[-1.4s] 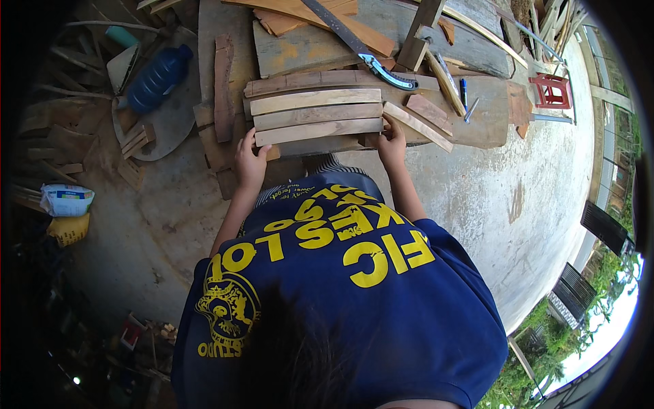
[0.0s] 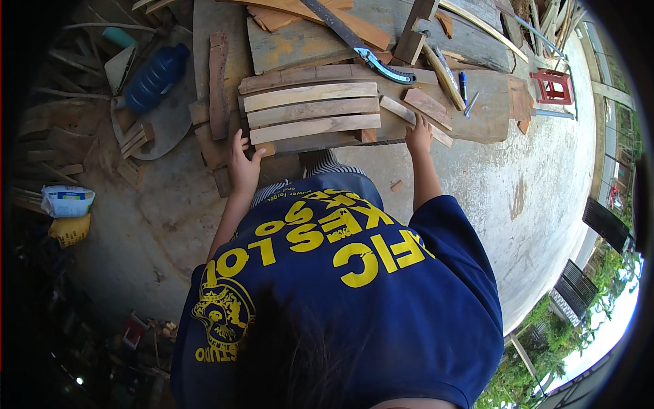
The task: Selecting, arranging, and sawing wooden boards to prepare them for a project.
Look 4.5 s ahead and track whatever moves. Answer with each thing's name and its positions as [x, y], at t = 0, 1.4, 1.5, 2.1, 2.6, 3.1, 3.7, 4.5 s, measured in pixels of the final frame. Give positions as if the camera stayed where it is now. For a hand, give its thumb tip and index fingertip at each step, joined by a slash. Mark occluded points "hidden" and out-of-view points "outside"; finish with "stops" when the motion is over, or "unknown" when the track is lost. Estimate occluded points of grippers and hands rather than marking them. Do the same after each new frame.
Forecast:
pinkish wooden slat: [416, 120] [318, 163] [318, 160] [316, 146] stops
left hand: [264, 150]/[240, 131] [262, 166]/[258, 161] [260, 162]/[255, 158] [265, 158]/[252, 145] [266, 156]/[251, 144] [263, 159]/[262, 159] [242, 117]/[234, 117] [252, 100]/[248, 96]
right hand: [410, 127]/[417, 111] [378, 148]/[386, 133] [382, 146]/[388, 140] [379, 147]/[387, 135] [382, 146]/[389, 134] [381, 144]/[383, 141] [385, 105]/[385, 104] [370, 87]/[373, 82]

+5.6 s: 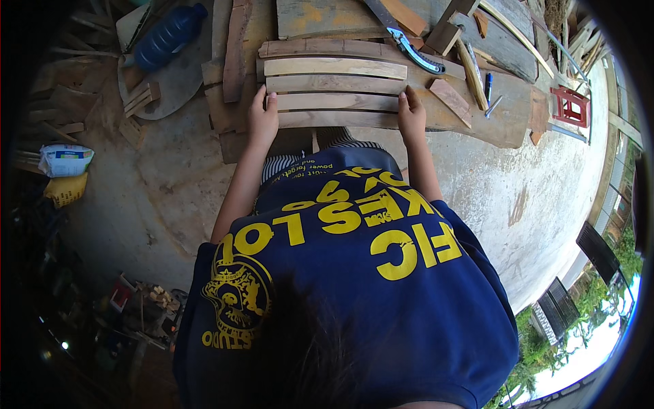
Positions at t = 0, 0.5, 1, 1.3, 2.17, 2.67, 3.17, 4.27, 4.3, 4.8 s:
left hand: [272, 94]/[267, 87] [273, 94]/[265, 87] [275, 95]/[263, 87] [275, 94]/[265, 85] [276, 95]/[264, 87] [279, 96]/[263, 88] [278, 96]/[262, 87] [276, 113]/[271, 112] [275, 112]/[274, 112] [278, 113]/[280, 117]
right hand: [402, 93]/[408, 87] [399, 95]/[407, 88] [399, 96]/[408, 88] [399, 96]/[408, 87] [398, 96]/[408, 87] [398, 98]/[408, 90] [398, 97]/[408, 89] [399, 120]/[404, 112] stops

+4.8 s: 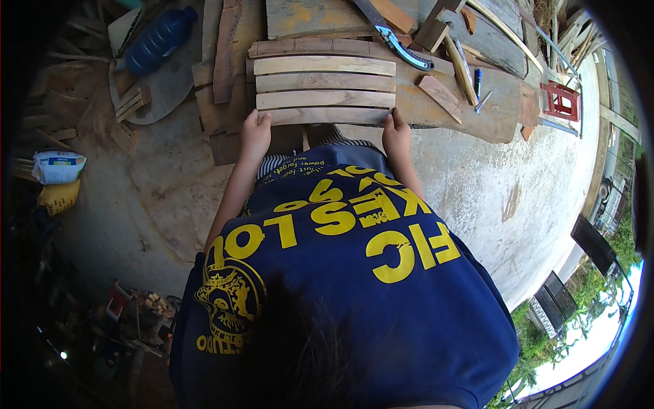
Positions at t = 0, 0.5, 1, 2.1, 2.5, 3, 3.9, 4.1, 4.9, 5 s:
left hand: [267, 112]/[270, 117] [257, 127]/[249, 118] [240, 172]/[235, 165] [229, 214]/[230, 211] [236, 231]/[237, 233] [239, 236]/[242, 235] [239, 240]/[242, 240] [238, 237]/[241, 237] stops
right hand: [389, 116]/[394, 108] [394, 125]/[407, 116] [400, 164]/[408, 157] [353, 206]/[358, 209] [355, 190]/[357, 183] [259, 83]/[272, 53] stops

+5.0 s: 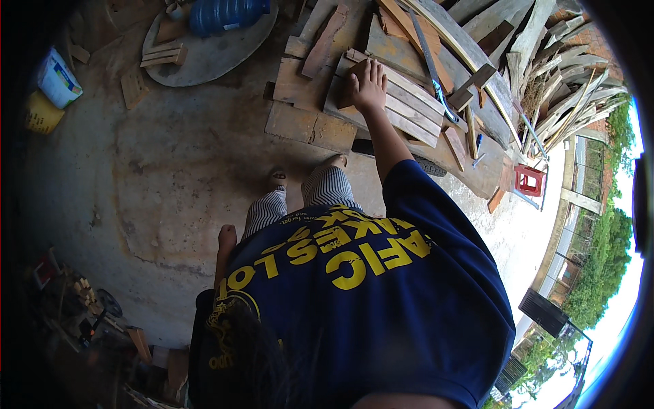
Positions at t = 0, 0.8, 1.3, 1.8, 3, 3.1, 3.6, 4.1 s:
pale cream wooden slat: [413, 88] [413, 88] [413, 88] [407, 77] [404, 93] [405, 91] [404, 100] [402, 102]
left hand: [233, 225]/[232, 228] [268, 158]/[265, 160] [375, 133]/[372, 136] [353, 140]/[348, 143] [347, 141]/[340, 143] [348, 141]/[340, 143] [354, 138]/[348, 141] [359, 137]/[354, 140]

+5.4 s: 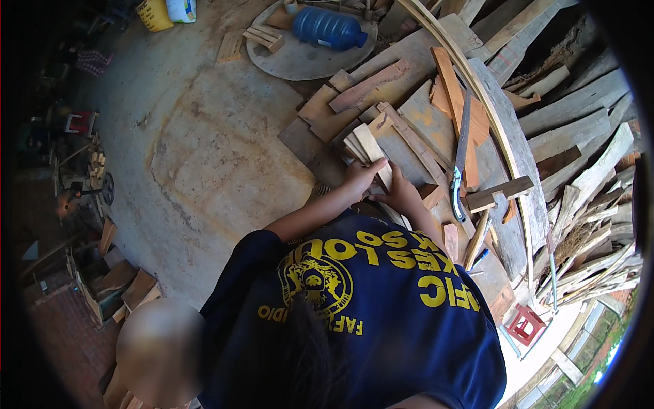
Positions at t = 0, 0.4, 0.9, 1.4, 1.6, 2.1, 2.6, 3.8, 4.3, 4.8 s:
pale cream wooden slat: [374, 153] [436, 174] [415, 170] [412, 168] [412, 169] [415, 159] [447, 192] [428, 244] [418, 249] [426, 201]
orange-brown wooden block: [431, 195] [431, 195] [431, 195] [431, 195] [431, 195] [431, 195] hidden [420, 202] [403, 177] [376, 156]
left hand: [385, 160]/[382, 162] [422, 187]/[433, 144] [406, 187]/[417, 162] [407, 188]/[417, 165] [409, 187]/[417, 165] [417, 176]/[417, 156] [422, 170]/[435, 146] [415, 207]/[412, 180] [386, 177]/[390, 165] [358, 158]/[353, 143]
right hand: [374, 190]/[390, 163] [401, 174]/[410, 158] [390, 176]/[394, 164] [391, 175]/[394, 165] [389, 176]/[392, 166] [384, 186]/[388, 174] [404, 203]/[417, 187] [407, 259]/[414, 263] [400, 266]/[407, 268] [413, 227]/[425, 225]

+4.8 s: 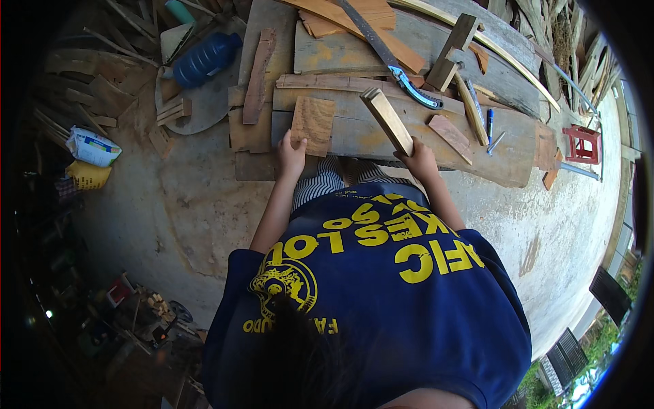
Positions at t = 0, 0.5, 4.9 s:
pale cream wooden slat: [388, 122] [313, 122] hidden
left hand: [302, 140]/[289, 132] [303, 168]/[291, 163] unknown
right hand: [397, 154]/[407, 142] [320, 129]/[320, 116] [192, 403]/[193, 403]

